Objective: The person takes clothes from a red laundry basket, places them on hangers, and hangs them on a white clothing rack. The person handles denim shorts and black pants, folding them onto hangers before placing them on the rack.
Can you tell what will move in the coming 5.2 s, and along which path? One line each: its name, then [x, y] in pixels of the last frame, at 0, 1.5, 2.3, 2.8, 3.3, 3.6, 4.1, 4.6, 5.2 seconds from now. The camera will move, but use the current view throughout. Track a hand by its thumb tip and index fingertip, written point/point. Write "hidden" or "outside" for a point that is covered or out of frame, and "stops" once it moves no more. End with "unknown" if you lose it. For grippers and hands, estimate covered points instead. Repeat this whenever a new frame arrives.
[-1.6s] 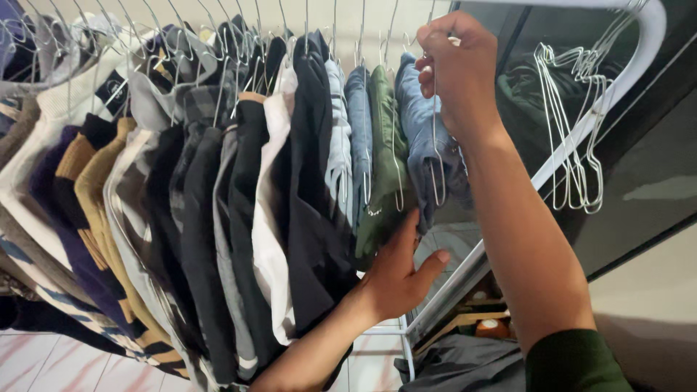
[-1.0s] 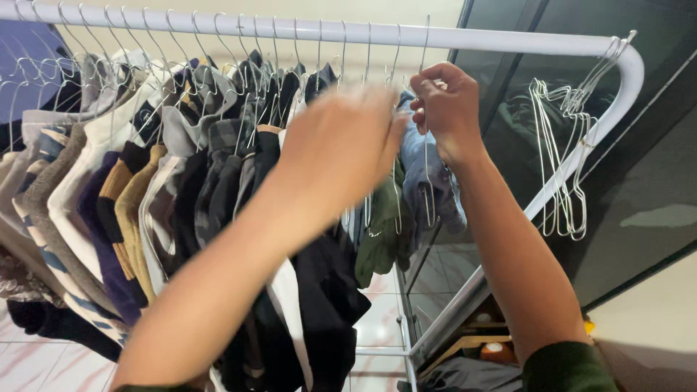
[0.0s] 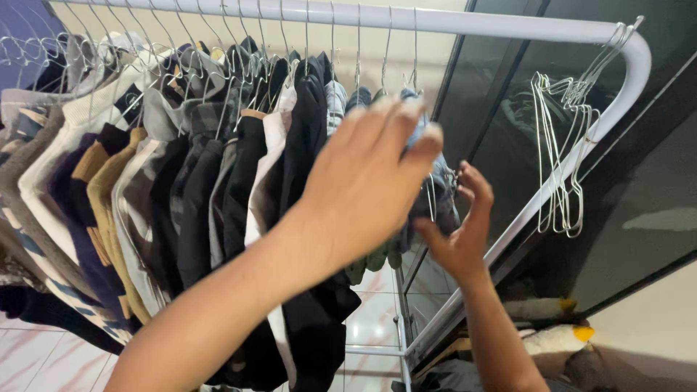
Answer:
left hand: [418, 169]/[429, 132] [370, 217]/[343, 147] [390, 306]/[372, 246] outside/[378, 344] outside outside outside outside unknown
right hand: [417, 217]/[467, 171] [496, 151]/[464, 122] [480, 231]/[461, 197] [469, 340]/[472, 295] outside outside outside unknown

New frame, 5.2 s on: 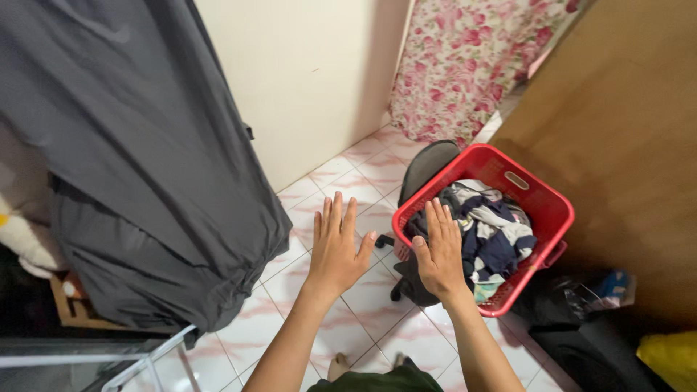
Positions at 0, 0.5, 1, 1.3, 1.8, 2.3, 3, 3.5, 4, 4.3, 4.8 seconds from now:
black short pants: [466, 256] [466, 256] [466, 256] [466, 256] [466, 256] [466, 256] [466, 256] [466, 256] [466, 256] [444, 252] [506, 244]
left hand: [373, 235]/[351, 198] [461, 258]/[440, 218] [542, 299]/[519, 257] [560, 315]/[535, 272] [524, 264]/[502, 233] [503, 212]/[481, 192] [481, 238]/[457, 229] [484, 278]/[459, 275] [449, 278]/[433, 265] [442, 273]/[436, 270] [534, 250]/[526, 245]
right hand: [417, 239]/[431, 204] [524, 268]/[530, 238] [618, 317]/[623, 284] [640, 334]/[646, 300] [600, 286]/[610, 256] [570, 213]/[575, 190] [538, 208]/[527, 190] [514, 246]/[500, 231] [512, 253]/[496, 234] [512, 251]/[496, 232] [510, 259]/[496, 249]

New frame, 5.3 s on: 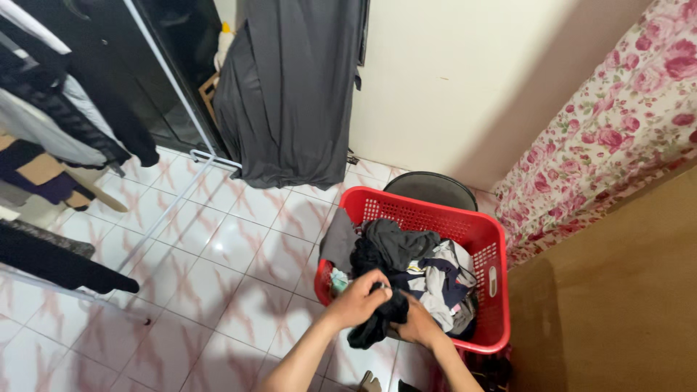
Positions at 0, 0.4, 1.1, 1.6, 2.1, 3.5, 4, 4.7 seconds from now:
black short pants: [376, 305] [307, 363] outside outside outside outside outside outside
left hand: [389, 292]/[388, 289] [317, 291]/[320, 284] [297, 345]/[305, 337] outside [288, 386]/[284, 370] [264, 352]/[264, 342] [268, 339]/[265, 332] [255, 311]/[260, 313]
right hand: [390, 323]/[390, 296] [333, 388]/[336, 382] outside outside outside outside outside/[517, 385] outside

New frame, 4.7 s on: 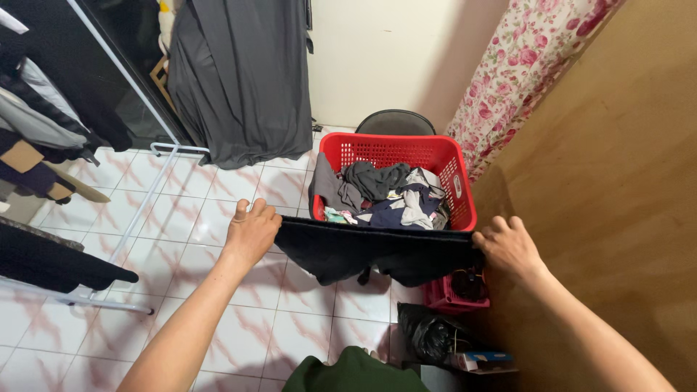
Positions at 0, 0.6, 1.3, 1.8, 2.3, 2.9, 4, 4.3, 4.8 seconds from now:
black short pants: [376, 250] [374, 266] [369, 308] [373, 309] [379, 290] [360, 267] [369, 273] [377, 264] [382, 196]
left hand: [265, 225]/[270, 227] [298, 243]/[292, 240] [379, 273]/[372, 281] [374, 287]/[378, 282] [348, 296]/[352, 287] [340, 248]/[339, 238] [319, 257]/[325, 232] [338, 220]/[342, 210] [362, 141]/[357, 134]
right hand: [488, 245]/[479, 235] [466, 254]/[469, 252] [382, 279]/[385, 280] [385, 283]/[386, 269] [402, 271]/[399, 258] [441, 239]/[430, 220] [435, 267]/[432, 249] [452, 237]/[453, 222] [435, 145]/[436, 133]

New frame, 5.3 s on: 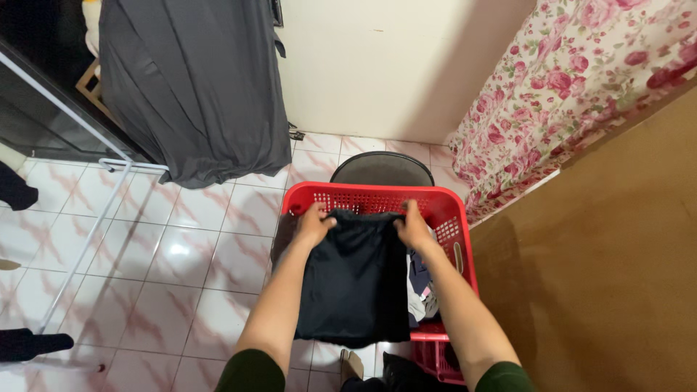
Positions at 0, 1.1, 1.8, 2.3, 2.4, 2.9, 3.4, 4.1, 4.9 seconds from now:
black short pants: [355, 278] [347, 316] [347, 321] [348, 317] [347, 319] [349, 331] [347, 322] [344, 329] [350, 337]
left hand: [334, 221]/[323, 205] [298, 323]/[296, 326] [293, 319]/[291, 330] [303, 331]/[296, 330] [304, 333]/[301, 329] [298, 319]/[299, 309] [301, 308]/[296, 301] [301, 323]/[294, 312] [294, 287]/[295, 276]
right hand: [396, 220]/[404, 204] [410, 318]/[411, 320] [409, 330]/[424, 327] [395, 345]/[409, 330] [395, 344]/[408, 330] [407, 330]/[400, 320] [395, 322]/[398, 316] [381, 334]/[374, 328] [415, 319]/[412, 302]

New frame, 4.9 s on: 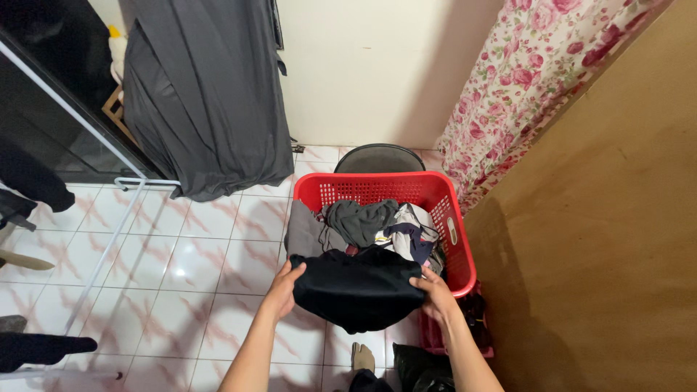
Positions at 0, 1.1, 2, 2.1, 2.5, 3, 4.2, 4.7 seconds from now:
black short pants: [357, 289] [352, 281] outside outside outside outside hidden hidden
left hand: [303, 263]/[303, 256] [304, 295]/[292, 282] [214, 361]/[188, 327] [192, 377]/[162, 342] outside/[75, 375] [72, 325]/[19, 305] outside outside
right hand: [413, 283]/[409, 269] [401, 301]/[418, 291] [315, 326]/[322, 291] [295, 335]/[300, 299] [216, 346]/[213, 306] [149, 262]/[141, 226] [18, 129]/outside outside

